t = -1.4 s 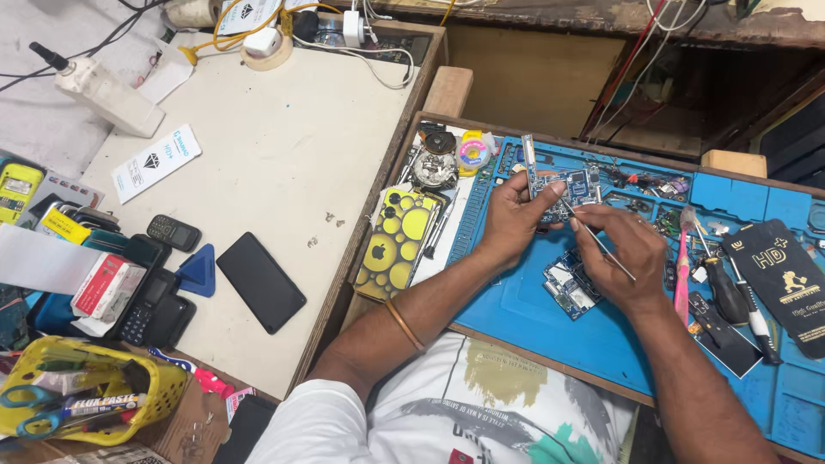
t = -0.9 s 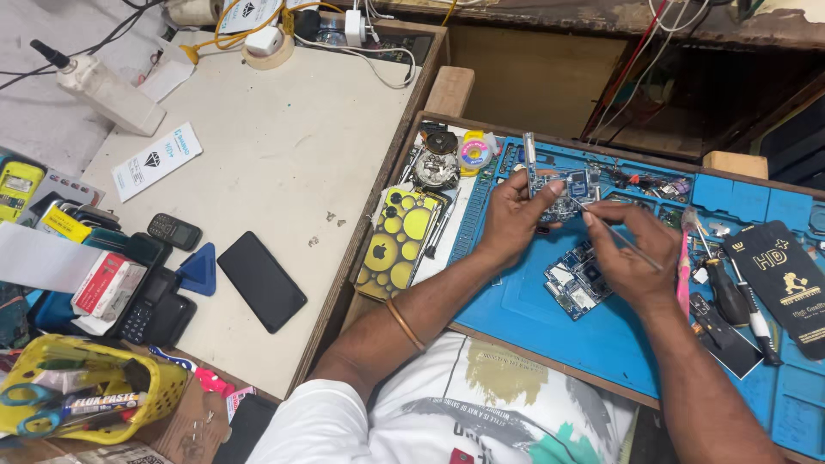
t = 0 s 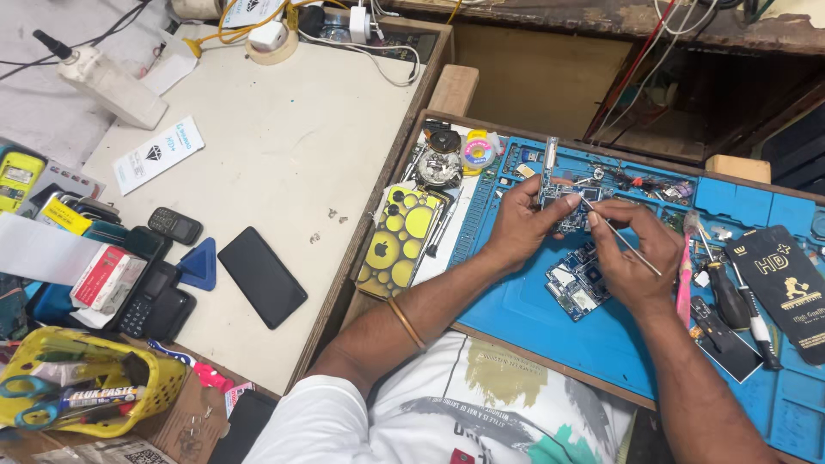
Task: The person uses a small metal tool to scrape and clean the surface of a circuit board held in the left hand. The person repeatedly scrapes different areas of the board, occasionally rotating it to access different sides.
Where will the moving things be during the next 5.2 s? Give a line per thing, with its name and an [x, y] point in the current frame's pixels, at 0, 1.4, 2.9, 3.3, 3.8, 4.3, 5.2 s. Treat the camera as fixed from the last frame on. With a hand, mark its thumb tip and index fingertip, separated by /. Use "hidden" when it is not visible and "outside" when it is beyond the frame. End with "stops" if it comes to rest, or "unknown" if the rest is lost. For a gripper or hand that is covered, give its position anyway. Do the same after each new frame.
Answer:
thin metal tweezers: [621, 236] [632, 236] [647, 236] [655, 235] [630, 240] [614, 246] [624, 238]
right hand: [592, 215]/[602, 210] [600, 216]/[606, 211] [612, 216]/[616, 211] [617, 214]/[622, 210] [597, 223]/[602, 214] [580, 227]/[586, 220] [589, 222]/[593, 211]

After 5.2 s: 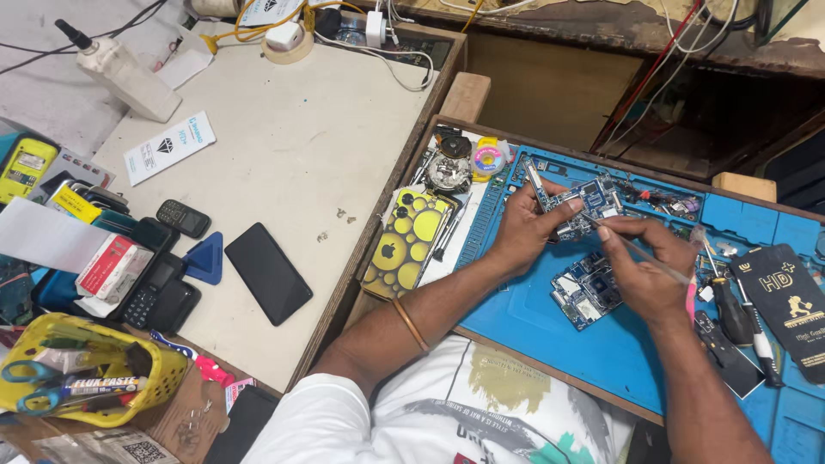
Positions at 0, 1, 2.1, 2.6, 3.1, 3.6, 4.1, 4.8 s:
blue circuit board with long narrow arm: [584, 206] [596, 202] [605, 203] [603, 203] [589, 205] [587, 208] [581, 209] [576, 206]
thin metal tweezers: [635, 249] [624, 257] [616, 251] [613, 254] [616, 258] [627, 257] [639, 250] [628, 255]
left hand: [576, 205]/[570, 197] [571, 198]/[584, 186] [574, 204]/[592, 192] [571, 200]/[587, 190] [577, 204]/[580, 193] stops

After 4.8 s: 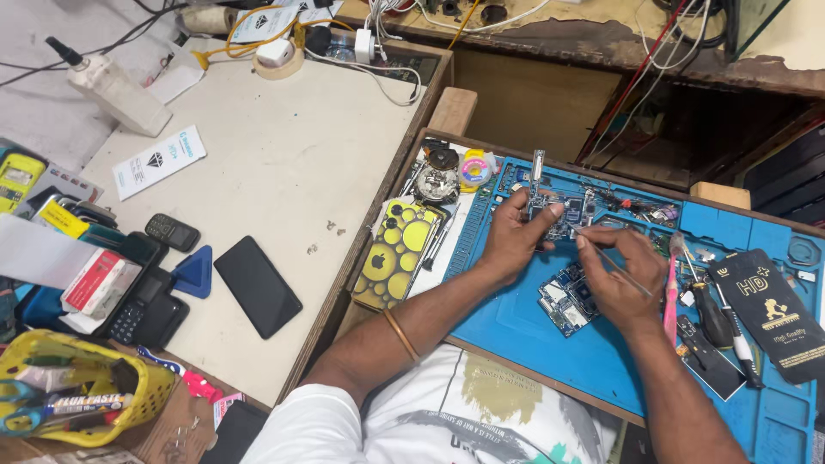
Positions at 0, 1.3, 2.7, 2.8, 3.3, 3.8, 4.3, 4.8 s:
thin metal tweezers: [611, 262] [622, 259] [615, 256] [620, 254] [628, 255] [626, 255] [615, 259] [602, 267]
left hand: [561, 212]/[560, 200] [572, 228]/[570, 209] [565, 213]/[564, 201] [564, 212]/[563, 200] [567, 217]/[569, 202] [565, 220]/[567, 204] [562, 212]/[569, 198] [562, 213]/[571, 200]

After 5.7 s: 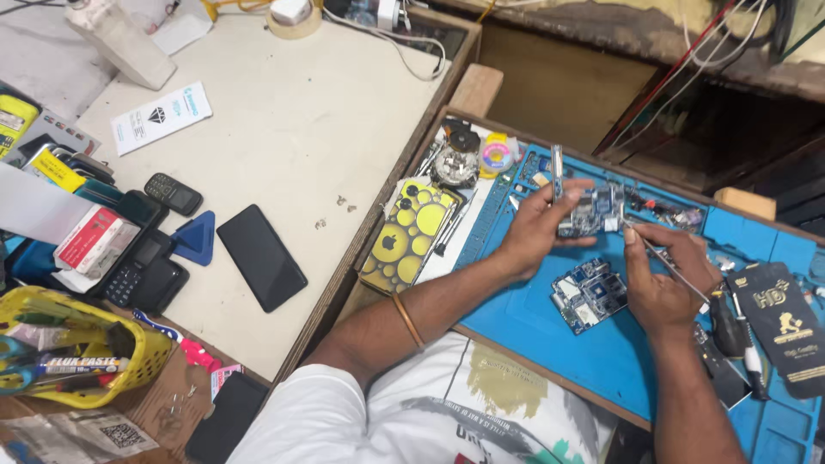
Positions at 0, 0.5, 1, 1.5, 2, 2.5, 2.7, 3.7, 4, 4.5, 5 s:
thin metal tweezers: [665, 262] [628, 270] [626, 265] [617, 267] [609, 268] [609, 267] [612, 270] [641, 262] stops
left hand: [576, 194]/[593, 186] [571, 193]/[594, 191] [585, 202]/[604, 191] [588, 212]/[603, 192] [581, 207]/[600, 192] [570, 193]/[588, 188] [567, 192]/[586, 192] [575, 197]/[590, 198] [586, 208]/[590, 198] [585, 210]/[591, 201] [594, 221]/[600, 209]
right hand: [630, 231]/[638, 235] [596, 242]/[599, 235] [601, 237]/[607, 231] [596, 236]/[603, 231] [588, 241]/[595, 235] [589, 241]/[593, 234] [587, 241]/[592, 236] [609, 234]/[616, 226] stops

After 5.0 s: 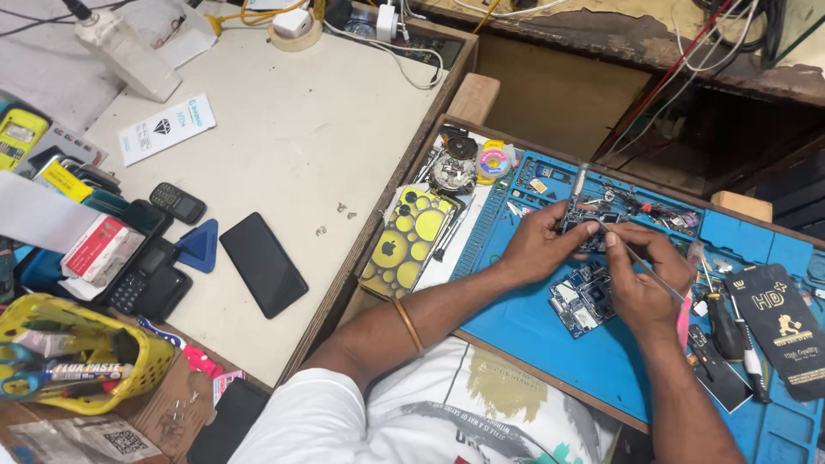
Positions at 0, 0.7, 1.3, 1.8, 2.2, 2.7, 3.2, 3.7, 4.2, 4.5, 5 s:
blue circuit board with long narrow arm: [592, 223] [592, 223] [598, 229] [590, 219] [594, 218] [592, 216] [578, 217] [581, 222] [587, 228] [596, 224] [574, 198]
thin metal tweezers: [642, 263] [638, 264] [617, 278] [607, 277] [610, 276] [608, 276] [614, 279] [651, 258] [649, 268] [654, 268] [683, 254]
left hand: [592, 228]/[598, 215] [594, 227]/[597, 212] [586, 219]/[600, 208] [575, 208]/[592, 197] [578, 207]/[595, 197] [573, 203]/[595, 198] [558, 200]/[578, 196] [561, 191]/[581, 198] [571, 197]/[590, 206] [575, 204]/[587, 198] [573, 226]/[593, 205]
right hand: [610, 236]/[616, 230] [609, 238]/[619, 234] [598, 245]/[604, 241] [587, 249]/[591, 242] [590, 243]/[595, 238] [587, 244]/[593, 239] [588, 248]/[593, 245] [631, 230]/[634, 217] [617, 235]/[606, 239] [626, 234]/[619, 236] [669, 219]/[660, 213]

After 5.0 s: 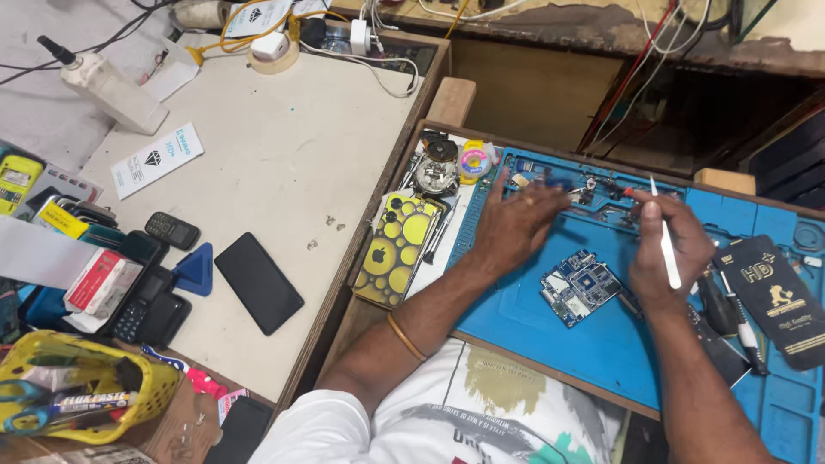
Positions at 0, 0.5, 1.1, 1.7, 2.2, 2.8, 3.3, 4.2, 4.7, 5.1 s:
blue circuit board with long narrow arm: [554, 191] [570, 203] [553, 244] [544, 228] [541, 226] [536, 231] [543, 235] [525, 225] stops
thin metal tweezers: [664, 237] [644, 233] [636, 260] [633, 262] [626, 265] [619, 269] [613, 268] [589, 260] [591, 263] [581, 265]
left hand: [556, 218]/[573, 196] [546, 193]/[550, 175] [534, 249]/[523, 201] [525, 246]/[519, 201] [545, 281]/[517, 195] [543, 279]/[517, 200] [539, 275]/[523, 200] [520, 234]/[515, 200] [517, 233]/[517, 204] [514, 229]/[513, 198]
right hand: [646, 204]/[638, 199] [620, 216]/[625, 199] [589, 232]/[580, 245] [584, 236]/[574, 251] [578, 242]/[568, 253] [571, 252]/[562, 264] [565, 252]/[560, 262] [568, 251]/[568, 237] [566, 245]/[565, 235] [554, 252]/[554, 242]

